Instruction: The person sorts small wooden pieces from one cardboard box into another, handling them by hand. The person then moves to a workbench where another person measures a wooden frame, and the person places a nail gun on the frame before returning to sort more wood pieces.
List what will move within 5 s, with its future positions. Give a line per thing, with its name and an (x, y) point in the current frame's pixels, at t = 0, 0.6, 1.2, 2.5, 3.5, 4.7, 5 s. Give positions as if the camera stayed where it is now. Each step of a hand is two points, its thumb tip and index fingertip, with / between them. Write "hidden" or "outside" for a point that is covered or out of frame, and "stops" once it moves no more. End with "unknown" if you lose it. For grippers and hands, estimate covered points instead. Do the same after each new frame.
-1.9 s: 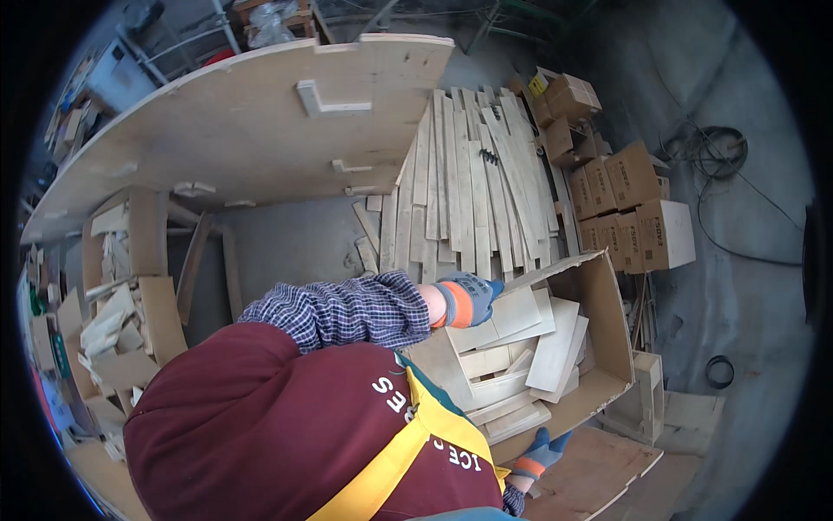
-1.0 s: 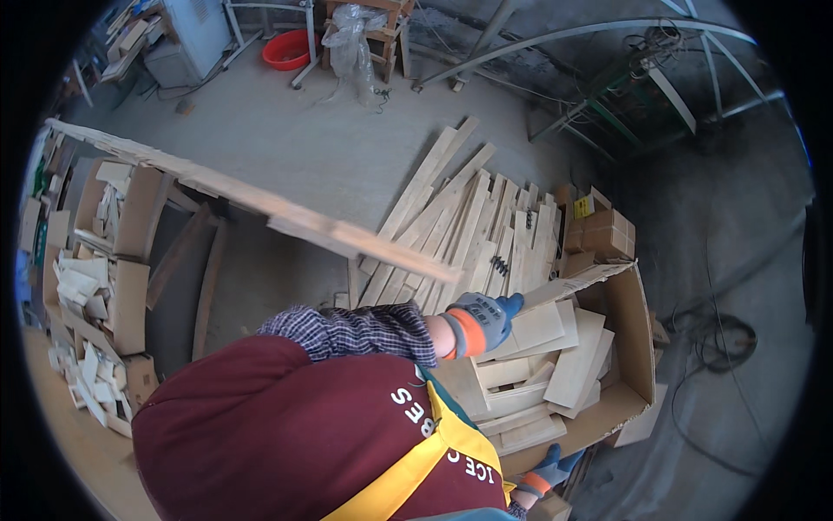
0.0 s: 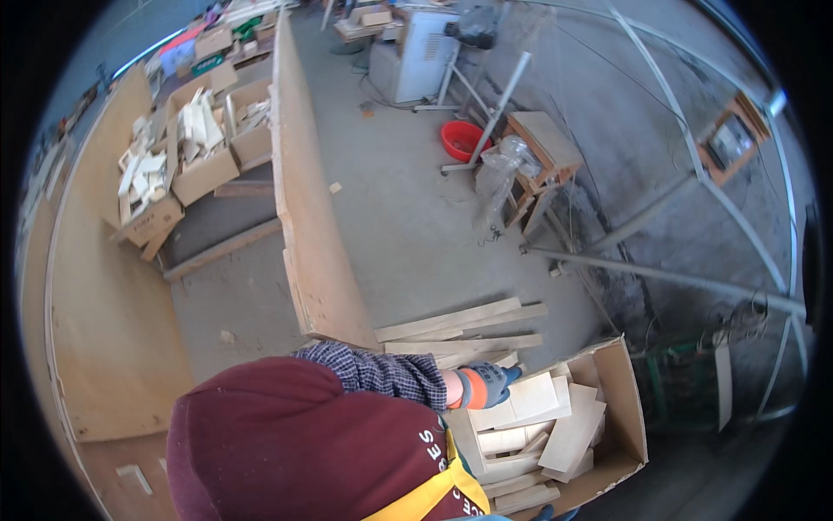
open cardboard box of flat wood offcuts: (540, 430) (525, 356) (524, 279) (399, 65) (342, 1) outside outside
left hand: (502, 391)/(512, 369) (461, 347)/(461, 322) (462, 292)/(452, 265) (355, 76)/(343, 69) (313, 19)/(304, 15) outside outside
right hand: (537, 513)/(560, 511) (587, 405)/(602, 387) (582, 306)/(594, 286) (461, 91)/(468, 74) (390, 6)/outside outside outside

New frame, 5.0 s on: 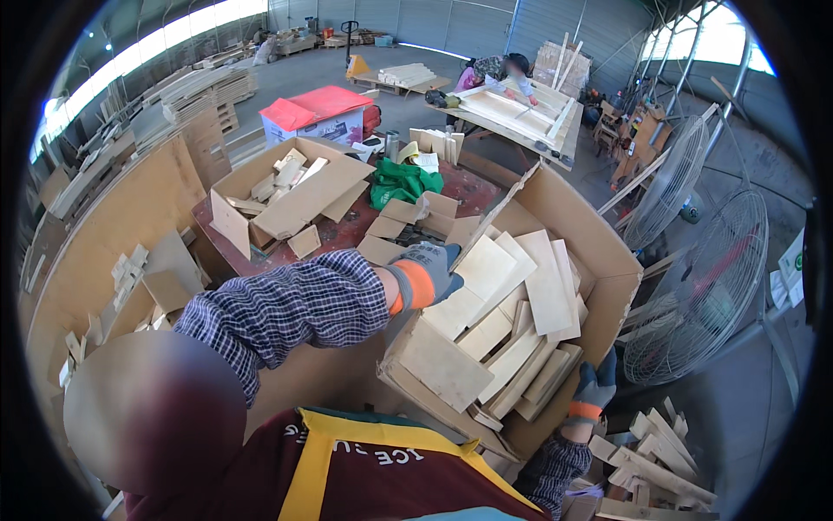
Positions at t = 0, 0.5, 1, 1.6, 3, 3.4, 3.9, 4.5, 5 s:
open cardboard box of flat wood offcuts: (510, 313) (511, 274) (518, 217) (516, 184) (461, 182) stops
small cardboard box of dark metal pieces: (416, 231) (416, 231) (416, 231) (416, 231) (411, 231) (404, 224) (388, 223) stops
long stepped wooden strip: hidden hidden hidden hidden (314, 158) (314, 158) (314, 158) (300, 187) (293, 149)
left hand: (457, 281)/(454, 256) (465, 237)/(458, 223) (486, 204)/(476, 199) (490, 178)/(478, 175) (363, 228)/(356, 228) (394, 187)/(390, 179) (339, 201)/(317, 187) stops
right hand: (585, 368)/(608, 343) (598, 314)/(611, 288) (576, 240)/(581, 222) (570, 187)/(570, 171) (447, 213)/(447, 198) (441, 203)/(438, 190) (372, 153)/(365, 140) (323, 150)/(299, 145) (338, 117)/(322, 104)

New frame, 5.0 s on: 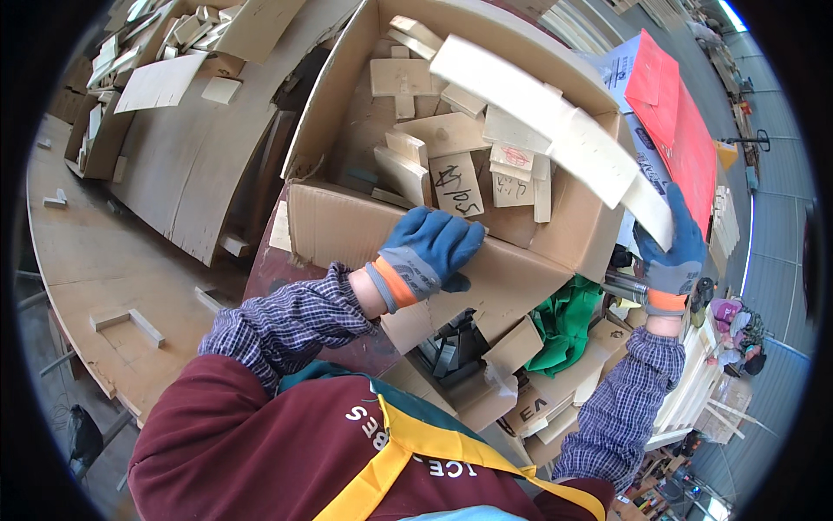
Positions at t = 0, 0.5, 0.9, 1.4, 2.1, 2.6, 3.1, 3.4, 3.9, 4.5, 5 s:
large cardboard box of numbered wooden blocks: (456, 156) (460, 160) (478, 167) (478, 167) (478, 167) (478, 167) (478, 167) (478, 167) (478, 167) (478, 167) hidden
long stepped wooden strip: (560, 130) (554, 99) (602, 236) (595, 315) (463, 176) (463, 176) hidden hidden hidden hidden hidden
short layered wooden block: (442, 134) (442, 134) (435, 118) (414, 3) (475, 56) hidden hidden hidden hidden hidden hidden
left hand: (460, 280)/(478, 229) (458, 280)/(472, 222) (431, 126)/(422, 83) outside (465, 18)/outside (492, 376)/(516, 355) (514, 429)/(532, 419) (501, 394)/(514, 373) (555, 372)/(563, 358) (559, 455)/(564, 446) (585, 465)/(587, 458)
right hand: (649, 225)/(672, 184) (633, 219)/(672, 191) (606, 347)/(644, 333) (565, 401)/(599, 393) (496, 346)/(537, 315) (479, 466)/(494, 458) (486, 487)/(496, 482) (485, 488)/(499, 482) (516, 483)/(522, 476) (511, 472)/(509, 469) (495, 487)/(493, 485)

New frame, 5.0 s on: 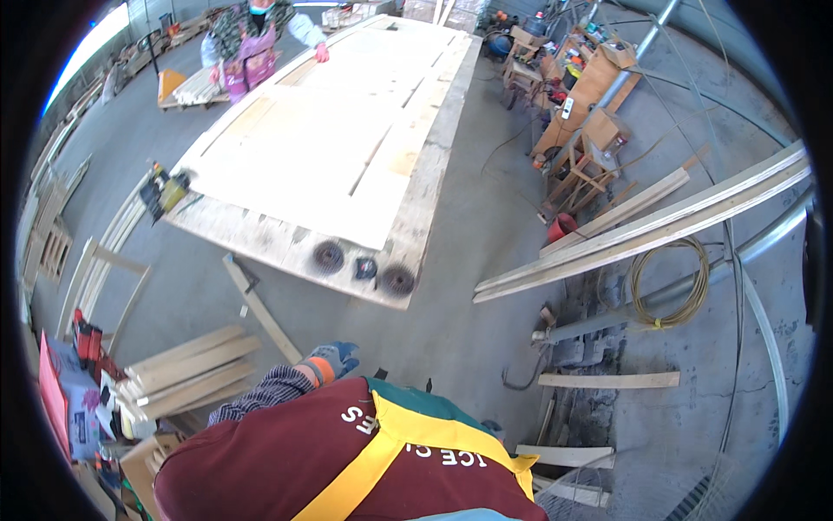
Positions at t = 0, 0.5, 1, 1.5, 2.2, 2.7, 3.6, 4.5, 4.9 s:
left hand: (357, 363)/(356, 348) (430, 311)/(421, 305) (445, 259)/(435, 259) (445, 218)/(437, 219) (471, 152)/(467, 157) (472, 104)/(467, 106) (466, 101)/(461, 105) (503, 81)/(501, 87) (506, 86)/(503, 92)
right hand: (475, 424)/(472, 425) (520, 346)/(523, 344) (520, 281)/(519, 280) (541, 252)/(540, 256) (551, 165)/(550, 168) (545, 146)/(545, 150) (518, 107)/(518, 110) (493, 67)/(492, 67) (488, 61)/(486, 61)

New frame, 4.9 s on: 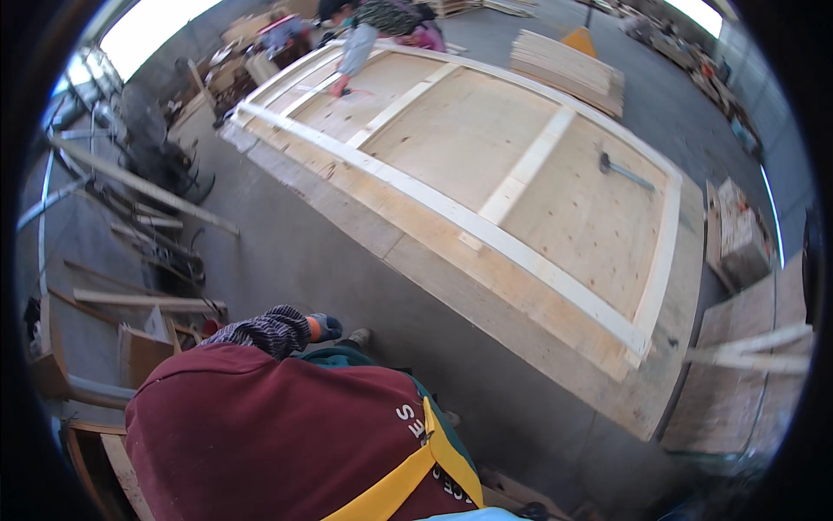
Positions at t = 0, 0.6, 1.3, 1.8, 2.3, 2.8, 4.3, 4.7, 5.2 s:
yellow-green and black coil nail gun: (531, 512) (370, 256) (285, 160) (296, 173) (304, 189) (278, 185) (337, 126) (337, 121) (329, 116)
left hand: (340, 337)/(339, 332) (283, 282)/(285, 283) (257, 336)/(259, 343) (216, 242)/(216, 247) (242, 174)/(245, 175) (284, 119)/(288, 114) (291, 128)/(295, 126) stops
right hand: (563, 437)/(570, 435) (384, 301)/(390, 288) (301, 178)/(304, 172) (301, 196)/(311, 194) (299, 215)/(316, 205) (269, 202)/(284, 196) (325, 139)/(345, 123) (320, 131)/(345, 119) (296, 129)/(306, 120)

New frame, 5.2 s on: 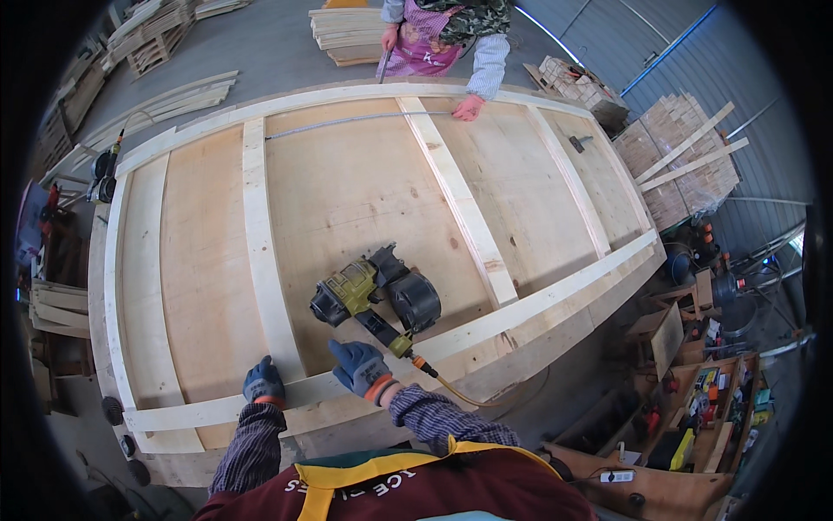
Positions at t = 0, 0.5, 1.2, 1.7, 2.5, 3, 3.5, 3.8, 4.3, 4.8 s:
right hand: (340, 366)/(337, 338) (344, 361)/(349, 348) (341, 360)/(349, 356) (342, 360)/(348, 357) (350, 357)/(355, 354) stops

